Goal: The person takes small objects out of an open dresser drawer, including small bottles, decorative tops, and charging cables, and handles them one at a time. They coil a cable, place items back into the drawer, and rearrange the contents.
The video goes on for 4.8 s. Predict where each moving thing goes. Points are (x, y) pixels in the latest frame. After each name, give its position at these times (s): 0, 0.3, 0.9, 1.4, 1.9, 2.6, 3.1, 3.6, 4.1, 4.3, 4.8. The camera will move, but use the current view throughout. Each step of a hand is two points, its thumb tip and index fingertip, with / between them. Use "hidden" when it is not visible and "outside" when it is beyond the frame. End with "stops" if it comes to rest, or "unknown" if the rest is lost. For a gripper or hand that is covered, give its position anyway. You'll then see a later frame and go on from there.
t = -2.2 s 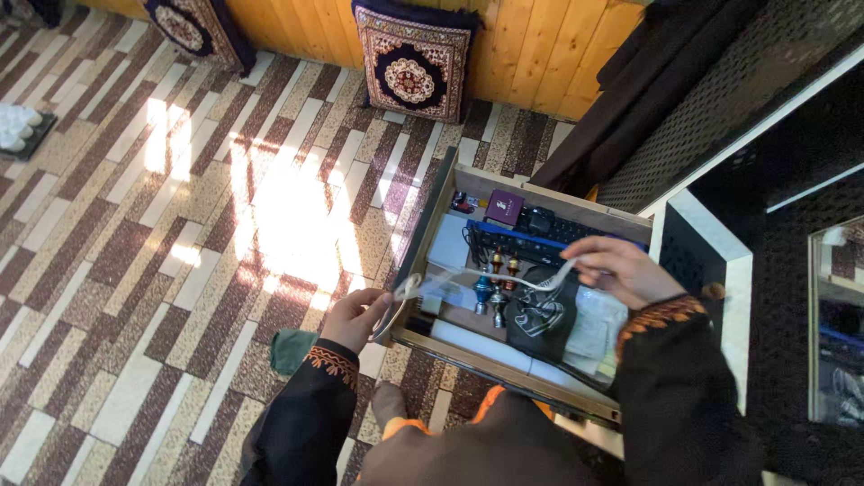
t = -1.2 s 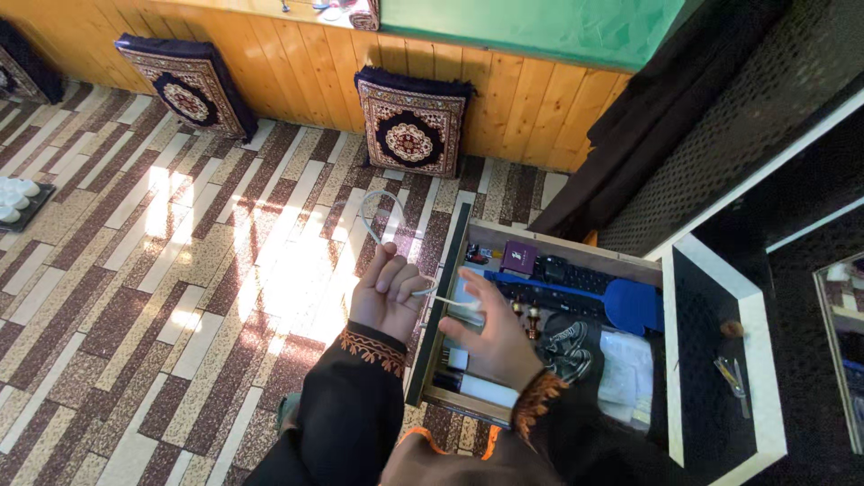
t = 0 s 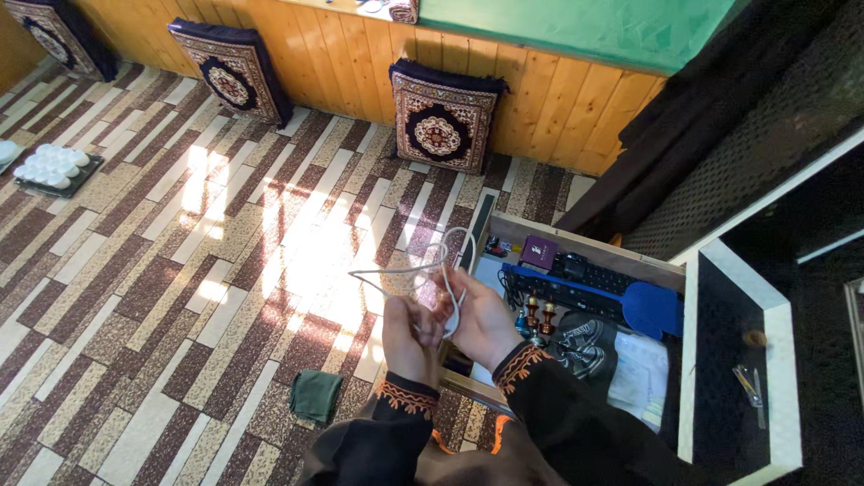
white charging cable: (435, 270) (448, 288) (459, 299) (460, 309) (462, 317) (461, 287) (501, 332) (484, 299) (493, 294) (476, 287) (470, 293)
left hand: (392, 299)/(411, 314) (405, 292)/(408, 288) (405, 246)/(438, 262) (430, 241)/(446, 256) (449, 259)/(460, 275) (458, 271)/(470, 278) (475, 277)/(497, 258) (493, 289)/(490, 282) (476, 239)/(491, 240) (466, 226)/(478, 225) (473, 228)/(473, 226)
right hand: (463, 265)/(441, 272) (464, 287)/(443, 293) (470, 310)/(463, 324) (455, 335)/(447, 344) (454, 350)/(450, 365) (459, 320)/(459, 303) (495, 307)/(480, 313) (514, 300)/(507, 312) (492, 270)/(477, 265) (474, 300)/(466, 302) (464, 312)/(463, 326)

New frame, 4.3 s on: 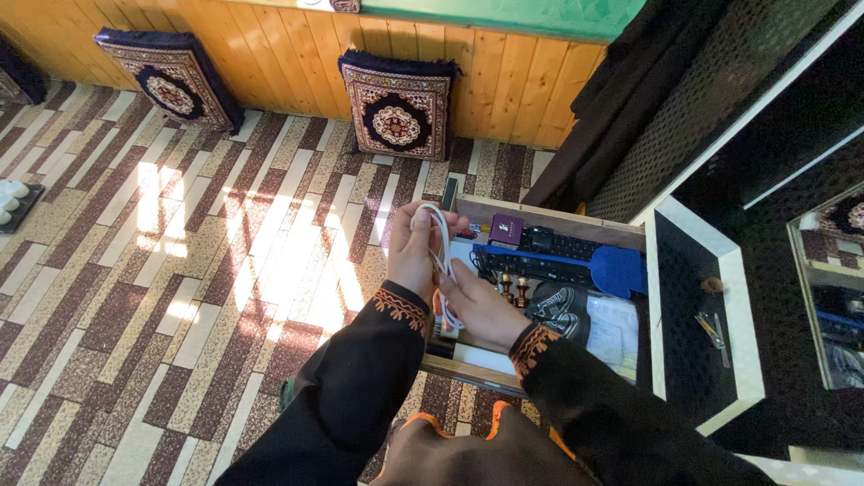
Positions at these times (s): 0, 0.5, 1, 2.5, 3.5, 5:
white charging cable: (441, 266) (437, 273) (425, 290) (413, 253) (353, 256) (491, 300)
left hand: (424, 206)/(437, 205) (432, 208)/(432, 207) (405, 209)/(411, 225) (414, 250)/(424, 267) (336, 243)/(358, 251) (482, 306)/(489, 337)
right hand: (441, 279)/(435, 283) (433, 293)/(434, 307) (428, 330)/(438, 325) (476, 334)/(473, 342) (492, 333)/(486, 326) (527, 252)/(528, 255)

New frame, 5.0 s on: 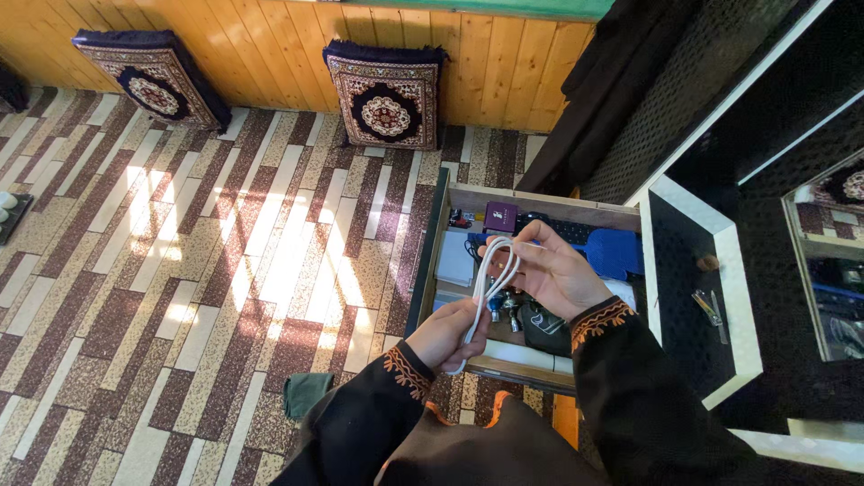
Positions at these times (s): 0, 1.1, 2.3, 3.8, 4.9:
white charging cable: (486, 290) (482, 279) (482, 283) (476, 412) (476, 346)
left hand: (477, 296)/(485, 327) (467, 287)/(471, 318) (466, 295)/(474, 319) (486, 422)/(477, 415) (424, 372)/(408, 339)
right hand: (520, 240)/(521, 243) (526, 237)/(477, 243) (490, 281)/(470, 261) (484, 418)/(483, 406) (484, 350)/(487, 342)

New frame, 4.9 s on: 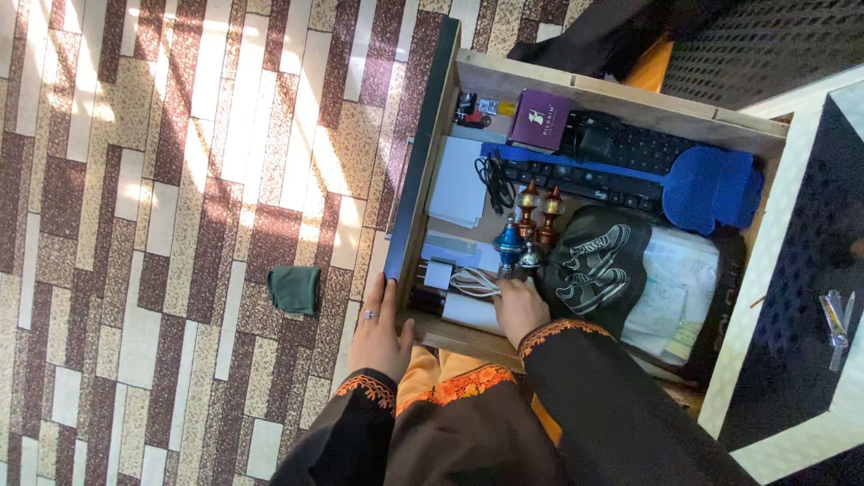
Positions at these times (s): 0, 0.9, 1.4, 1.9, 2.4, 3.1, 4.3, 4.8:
white charging cable: (479, 283) (501, 287) (510, 299) (506, 300) (495, 293) (499, 294) (491, 281) (511, 292)
left hand: (409, 321)/(388, 278) (484, 298)/(490, 289) (485, 283)/(491, 273) (483, 293)/(492, 282) (464, 321)/(466, 291) (485, 307)/(476, 268) (390, 295)/(399, 279) (307, 272)/(319, 259)
right hand: (490, 291)/(495, 278) (510, 307)/(511, 284) (522, 316)/(521, 289) (516, 303)/(516, 289) (523, 324)/(510, 308) (522, 313)/(512, 293) (524, 295)/(509, 286) (413, 244)/(430, 206)

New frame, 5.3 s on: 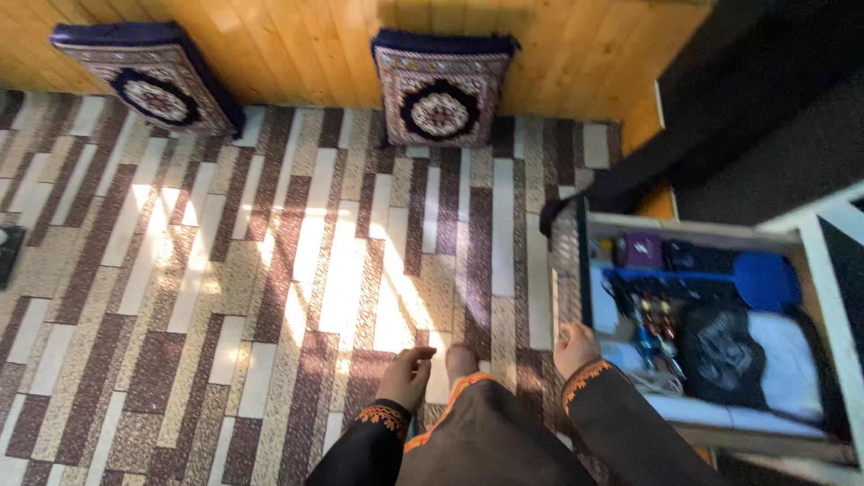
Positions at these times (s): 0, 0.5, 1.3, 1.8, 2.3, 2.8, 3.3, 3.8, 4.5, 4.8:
pink and black hairbrush: hidden hidden outside outside outside outside (258, 8) (256, 112) (280, 449) outside
left hand: (429, 357)/(434, 348) (348, 185)/(355, 180) (252, 33)/(260, 31) (255, 20)/(265, 23) (250, 44)/(261, 48) (259, 27)/(272, 32) (272, 16)/(283, 18) (297, 144)/(309, 151) (321, 475)/(333, 460) outside
right hand: (558, 329)/(557, 309) (398, 166)/(395, 163) (311, 43)/(314, 43) outside outside outside (277, 92)/(284, 102) (307, 120)/(326, 120) (346, 474)/(359, 470) outside

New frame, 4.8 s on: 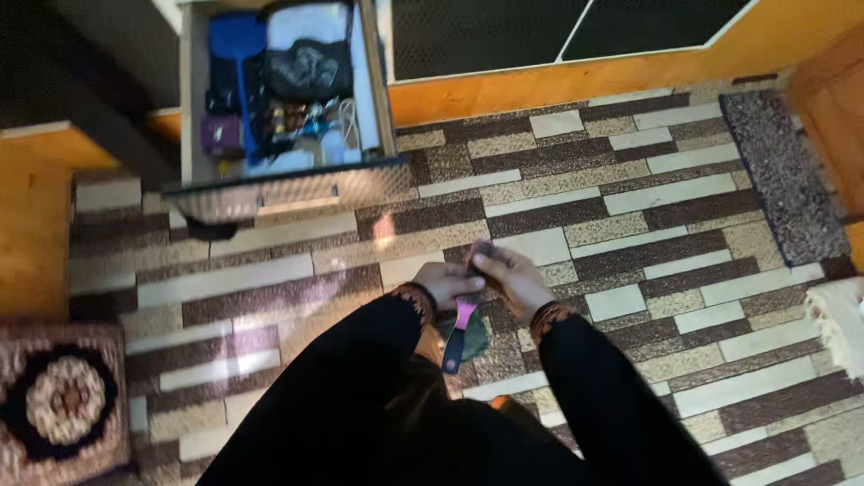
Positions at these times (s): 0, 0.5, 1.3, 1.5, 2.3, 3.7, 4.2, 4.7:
pink and black hairbrush: (464, 309) (483, 149) (367, 73) (323, 69) (183, 49) (170, 56) (170, 56) hidden
left hand: (488, 278)/(482, 281) (495, 140)/(486, 159) (335, 66)/(344, 82) (290, 65)/(304, 87) (258, 174)/(261, 180) (297, 208)/(293, 209) (382, 327)/(378, 331) (283, 401)/(280, 403)
right hand: (480, 258)/(475, 254) (494, 120)/(488, 122) (384, 89)/(381, 101) (352, 90)/(348, 103) (195, 81)/(196, 82) (261, 166)/(250, 171) (281, 211)/(253, 205) (260, 365)/(265, 376)

